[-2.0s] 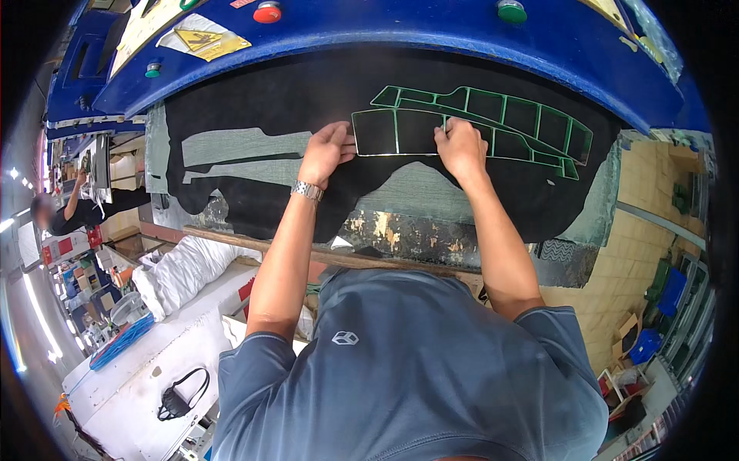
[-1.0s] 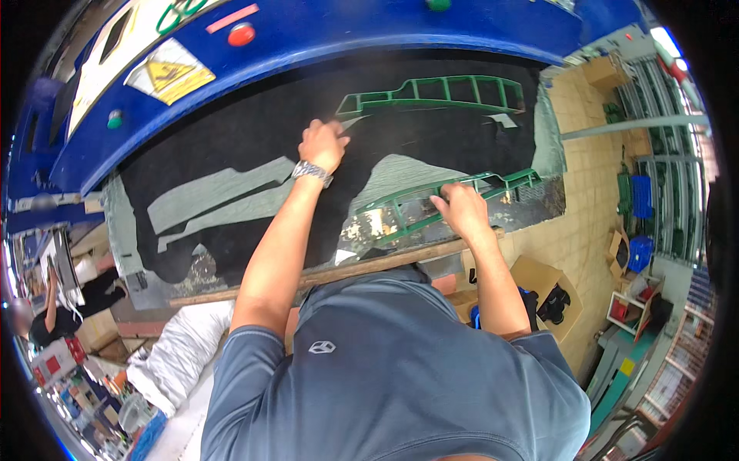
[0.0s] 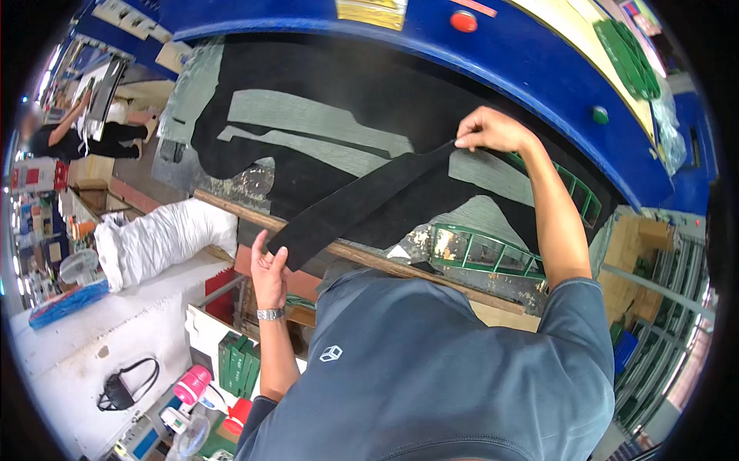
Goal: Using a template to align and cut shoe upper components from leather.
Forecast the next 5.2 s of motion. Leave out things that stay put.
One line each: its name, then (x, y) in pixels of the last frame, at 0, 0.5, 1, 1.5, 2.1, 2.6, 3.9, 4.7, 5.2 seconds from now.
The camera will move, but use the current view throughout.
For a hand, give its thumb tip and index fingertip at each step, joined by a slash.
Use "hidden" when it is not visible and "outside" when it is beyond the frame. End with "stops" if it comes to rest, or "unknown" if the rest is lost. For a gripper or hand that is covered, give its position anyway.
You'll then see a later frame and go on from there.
green notched cutting die: (568, 188) (556, 179) (549, 161) (582, 177) (596, 188) (557, 177) (536, 168) stops
notched black leather piece: hidden hidden hidden (534, 176) (527, 181) (439, 192) (364, 201) (356, 212) (360, 206)
left hand: (285, 249)/(266, 231) (283, 268)/(275, 258) (454, 154)/(450, 133) (543, 184)/(536, 150) (516, 163)/(516, 169) (399, 211)/(408, 193) (309, 257)/(316, 249) (306, 265)/(308, 265) (306, 255)/(309, 260)
right hand: (457, 146)/(461, 147) (483, 137)/(485, 117) (552, 173)/(551, 145) (575, 192)/(583, 167) (579, 198)/(593, 177) (525, 169)/(525, 140) (424, 120)/(438, 123) (419, 116)/(431, 115) (418, 113)/(426, 107)

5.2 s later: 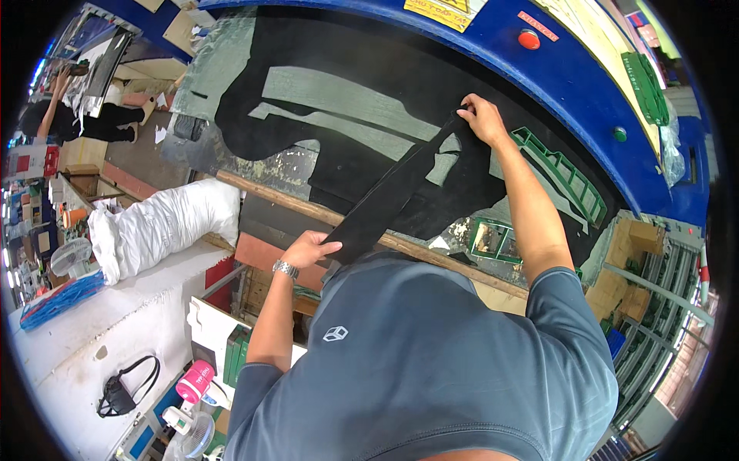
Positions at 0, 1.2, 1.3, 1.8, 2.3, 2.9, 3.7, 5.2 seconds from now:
tapered black leather piece: (389, 194) (401, 194) (399, 194) (400, 193) (374, 194) (268, 241) (296, 392) (360, 384)
notched black leather piece: (394, 196) (404, 198) (402, 198) (403, 196) (376, 198) (265, 260) (287, 392) (359, 384)
left hand: (340, 245)/(340, 250) (336, 230)/(338, 228) (337, 231)/(339, 230) (342, 234)/(339, 237) (315, 249)/(309, 250) (217, 349)/(202, 336) (362, 391)/(362, 389) (379, 356)/(379, 351)
right hand: (458, 111)/(465, 106) (473, 101)/(472, 100) (472, 100)/(471, 100) (472, 100)/(471, 101) (479, 76)/(478, 75) outside (147, 334)/(143, 332) (330, 394)/(328, 396)

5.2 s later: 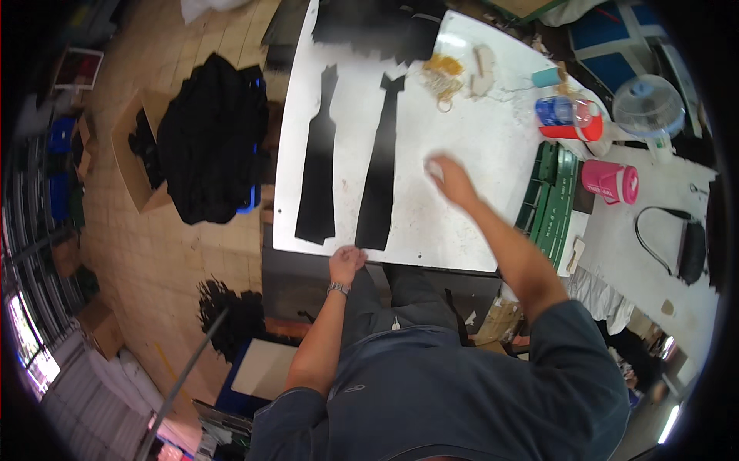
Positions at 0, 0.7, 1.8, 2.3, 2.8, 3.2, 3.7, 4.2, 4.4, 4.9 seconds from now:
green curved cutting die: (307, 436) (307, 436) (307, 436) outside outside (506, 437) (544, 396) (568, 353) (569, 334) (528, 245)
green notched cutting die: hidden hidden (300, 458) outside outside (499, 446) (543, 404) (570, 360) (573, 340) (543, 254)
tapered black leather piece: (379, 173) (392, 161) stops
left hand: (363, 247)/(363, 246) (390, 218)/(385, 217) (305, 438)/(303, 451) (349, 459)/outside outside/(443, 455) (482, 451)/(493, 434) (524, 417)/(530, 394) (557, 376)/(553, 349) (561, 359)/(554, 331) (529, 273)/(512, 253)
right hand: (436, 176)/(438, 164) (419, 389)/(423, 389) outside outside outside (487, 457)/(483, 452) (536, 414)/(529, 412) (567, 367)/(560, 369) (570, 348)/(563, 351) (538, 262)/(534, 263)

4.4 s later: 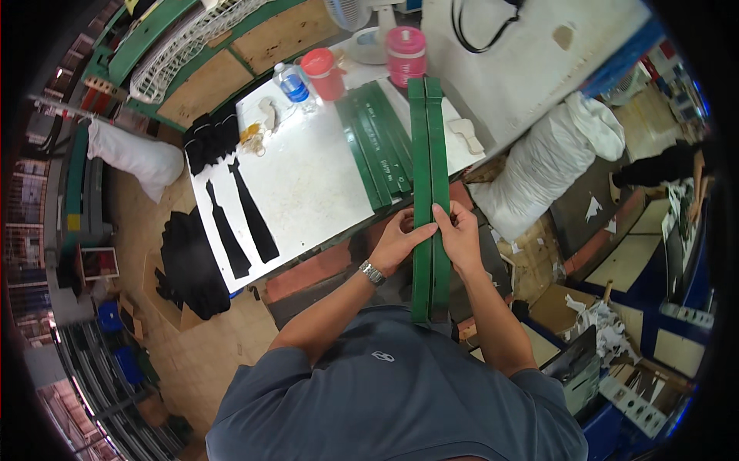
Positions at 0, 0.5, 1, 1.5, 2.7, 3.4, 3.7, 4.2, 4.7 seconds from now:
green curved cutting die: (421, 196) (328, 177) (319, 175) (320, 175) (316, 168) (316, 168) (316, 168) (316, 168) hidden
green notched cutting die: (439, 196) (335, 170) (326, 170) (328, 171) (324, 166) (324, 166) (324, 166) (324, 166) hidden
green notched cutting die: (367, 151) (367, 151) (367, 151) (367, 151) (374, 159) (362, 154) (380, 180) (462, 341) (460, 421)
green curved cutting die: (359, 154) (359, 154) (359, 154) (359, 154) (365, 163) (352, 159) (369, 184) (448, 336) (456, 415)
left hand: (433, 225)/(422, 211) (341, 193)/(341, 193) (330, 188)/(329, 188) (334, 191)/(332, 185) (370, 147)/(368, 144) (360, 147)/(356, 141) (380, 172)/(378, 160) (469, 340)/(481, 332) (468, 433)/(477, 428)
right hand: (436, 205)/(434, 216) (335, 179)/(338, 182) (326, 178)/(327, 179) (332, 172)/(339, 182) (414, 362)/(412, 366) (416, 348)/(416, 349) (413, 354)/(414, 354) (447, 418)/(448, 414) outside

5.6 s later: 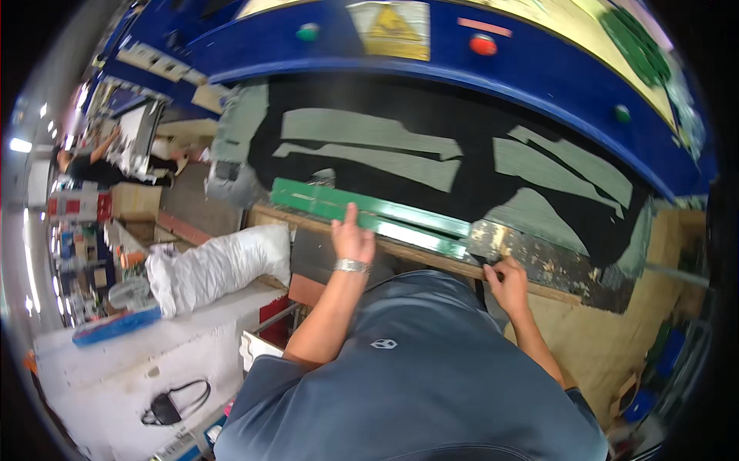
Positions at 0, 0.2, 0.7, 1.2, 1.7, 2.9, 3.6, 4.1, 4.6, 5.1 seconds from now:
green notched cutting die: (372, 206) (368, 212) (369, 223) stops
green curved cutting die: (369, 224) (363, 229) (362, 247) stops
large black leather sheet: (473, 138) (473, 138) (473, 138) (473, 138) (473, 138) (440, 122) (417, 129) (401, 144) (431, 160) (471, 160)
left hand: (352, 205)/(344, 203) (345, 209)/(340, 206) (341, 216)/(345, 217) (333, 234)/(350, 242) (266, 128)/(265, 132) (277, 127)/(262, 138) (263, 152)/(248, 163) (255, 170)/(240, 179) (248, 175)/(232, 185) (294, 150)/(291, 139)
right hand: (488, 268)/(494, 273) (487, 270)/(491, 274) (505, 215)/(507, 218) (528, 197)/(526, 200) (559, 165)/(562, 169) (570, 145)/(567, 151) (561, 169)/(566, 181) (556, 197)/(558, 211) (558, 209)/(557, 224) (605, 254)/(609, 266)

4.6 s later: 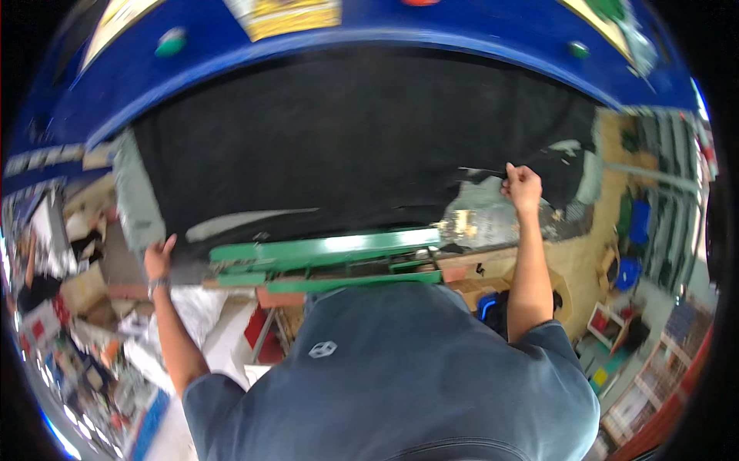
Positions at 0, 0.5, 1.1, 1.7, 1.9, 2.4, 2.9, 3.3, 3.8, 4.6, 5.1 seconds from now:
green notched cutting die: (329, 245) (329, 245) (329, 245) (329, 245) (329, 245) (329, 245) (327, 241) (306, 245) (303, 163) (358, 127) (358, 127)
large black leather sheet: (364, 144) (411, 140) (428, 131) (406, 142) (397, 138) (362, 146) (362, 146) (362, 146) (362, 146) (381, 164) (378, 168)
left hand: (176, 234)/(165, 251) (212, 198)/(204, 186) (298, 238)/(297, 221) (298, 253)/(295, 237) (300, 245)/(297, 230) (301, 235)/(293, 223) (247, 246)/(244, 240) (211, 247)/(211, 241) (231, 249)/(226, 244) (347, 223)/(353, 207) (354, 249)/(349, 242)
right hand: (514, 165)/(515, 179) (564, 189)/(569, 199) (574, 231)/(574, 238) (598, 168)/(601, 178) (606, 177)/(613, 186) (460, 199)/(458, 186) (424, 229)/(425, 214) (375, 248)/(390, 237) (435, 189)/(459, 178) (433, 223)/(434, 210) (435, 243)/(434, 238)

